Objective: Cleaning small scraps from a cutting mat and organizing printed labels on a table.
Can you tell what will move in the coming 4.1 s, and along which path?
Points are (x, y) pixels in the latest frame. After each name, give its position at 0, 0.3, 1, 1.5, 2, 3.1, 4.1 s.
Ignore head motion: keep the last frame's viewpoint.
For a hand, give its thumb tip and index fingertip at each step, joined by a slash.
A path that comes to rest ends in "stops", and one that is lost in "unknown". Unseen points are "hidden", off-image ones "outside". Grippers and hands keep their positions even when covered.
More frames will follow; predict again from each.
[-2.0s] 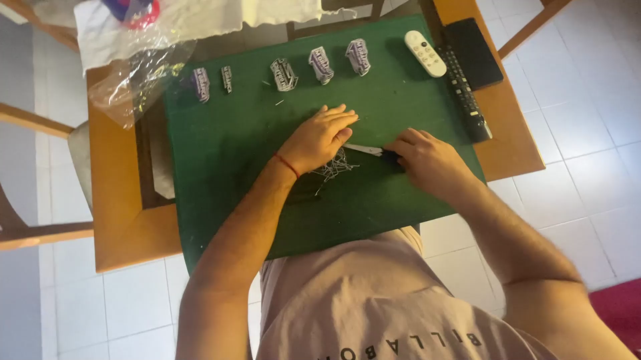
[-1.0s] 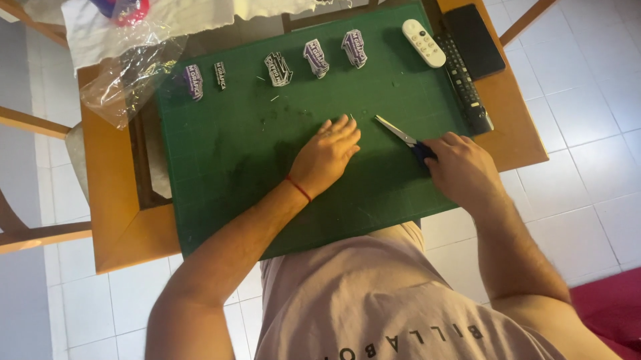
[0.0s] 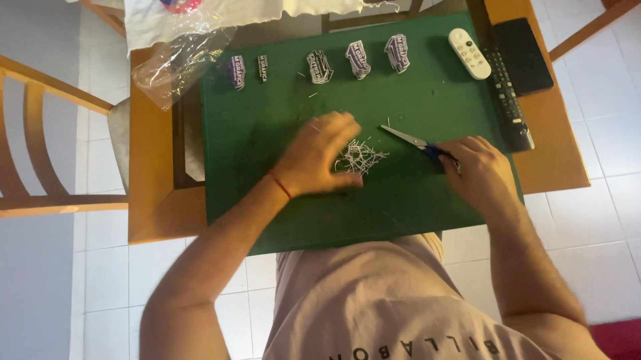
stack of black printed labels: (319, 67) (319, 67) (319, 67) (319, 67) (323, 71) (323, 79) (368, 102)
left hand: (362, 187)/(359, 127) (383, 187)/(392, 151) (263, 68)/(272, 55) (323, 60)/(298, 85) (321, 75)/(314, 78) (327, 86)/(313, 75) (369, 118)/(359, 95)
right hand: (442, 160)/(441, 150) (434, 156)/(433, 149) (435, 157)/(431, 152) (429, 159)/(429, 152) (427, 163)/(427, 152) (426, 164)/(426, 151) (376, 112)/(375, 97)

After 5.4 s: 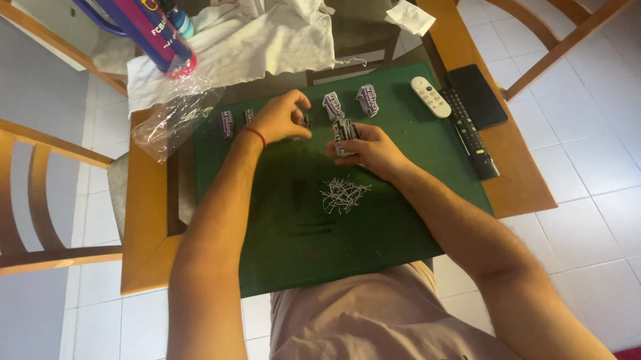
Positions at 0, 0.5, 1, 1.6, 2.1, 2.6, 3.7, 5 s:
stack of black printed labels: (344, 136) (340, 129) (331, 132) (333, 130) (340, 125) (337, 128) stops
left hand: (311, 140)/(306, 109) (336, 117)/(326, 109) (327, 128)/(313, 117) (319, 126)/(314, 131) (316, 124)/(316, 123) (335, 137)/(330, 132) (321, 127)/(318, 130) (329, 134)/(327, 137)
right hand: (342, 144)/(332, 132) (345, 118)/(342, 114) (329, 138)/(329, 129) (335, 132)/(334, 125) (338, 130)/(337, 121) (333, 136)/(335, 129) (332, 136)/(333, 130) (330, 142)/(334, 131)

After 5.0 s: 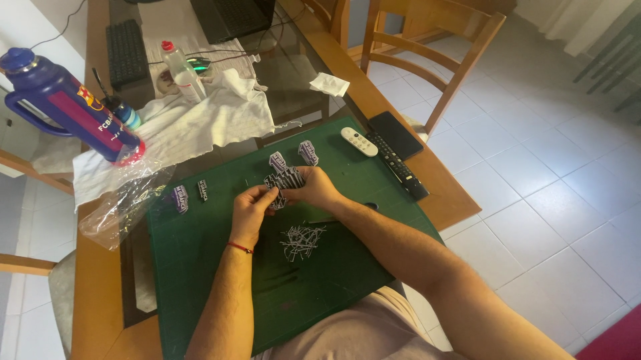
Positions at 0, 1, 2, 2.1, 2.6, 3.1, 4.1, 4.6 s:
left hand: (278, 188)/(277, 190) (273, 185)/(268, 185) (265, 184)/(265, 187) (267, 184)/(265, 187) (273, 185)/(271, 186) stops

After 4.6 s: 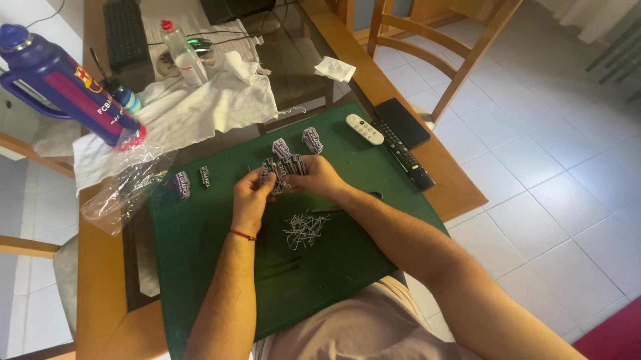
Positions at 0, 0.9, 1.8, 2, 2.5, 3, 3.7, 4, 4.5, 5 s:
stack of black printed labels: (283, 170) (389, 154) (315, 146) (295, 158) (279, 172) (281, 173) (279, 176) stops
left hand: (275, 173)/(274, 169) (385, 156)/(382, 146) (310, 149)/(308, 148) (288, 162)/(286, 162) (269, 175)/(267, 177) stops
right hand: (285, 179)/(285, 173) (378, 165)/(390, 167) (309, 161)/(319, 153) (290, 173)/(300, 171) (285, 179)/(288, 173) (280, 184)/(285, 175) (278, 184)/(279, 175) (283, 179)/(282, 171) (282, 176)/(282, 169) (275, 188)/(274, 179)

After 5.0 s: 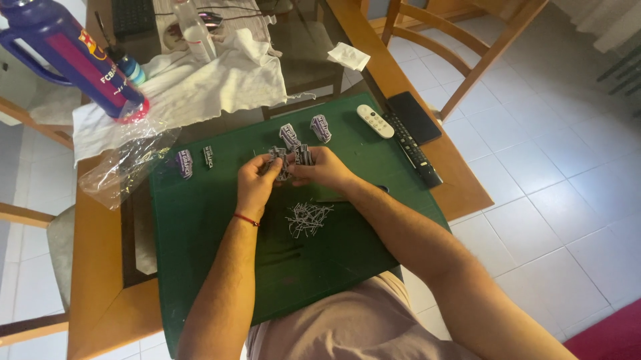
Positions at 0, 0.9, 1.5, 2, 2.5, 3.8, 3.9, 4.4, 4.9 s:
left hand: (283, 159)/(280, 157) (289, 161)/(287, 157) (267, 154)/(269, 157) (270, 152)/(275, 158) (289, 160)/(290, 162) (293, 166)/(301, 156) (292, 167)/(299, 160) (293, 172)/(298, 162) (295, 174)/(299, 153)
right hand: (288, 170)/(287, 161) (289, 171)/(292, 164) (297, 166)/(288, 154) (295, 164)/(289, 155) (303, 157)/(295, 154) (288, 158)/(281, 154) (292, 154)/(285, 151) (292, 162)/(282, 154) (294, 167)/(286, 160)

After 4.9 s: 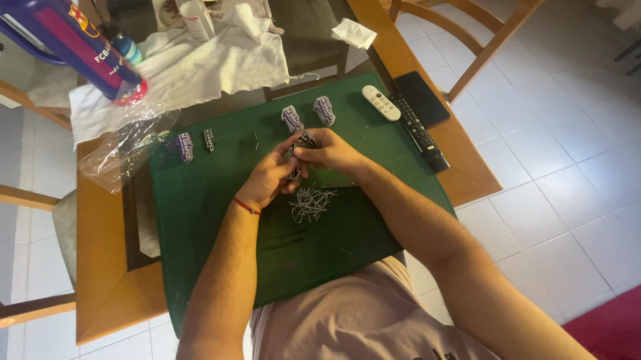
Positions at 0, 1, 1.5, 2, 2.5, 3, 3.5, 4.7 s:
stack of black printed labels: (301, 147) (299, 141) (299, 140) (292, 137) (295, 143) (289, 138) stops
left hand: (297, 158)/(301, 136) (293, 153)/(292, 129) (296, 152)/(293, 148) (278, 142)/(275, 141) (288, 148)/(286, 141) (274, 142)/(272, 142) (284, 143)/(281, 139) (278, 140)/(276, 141)

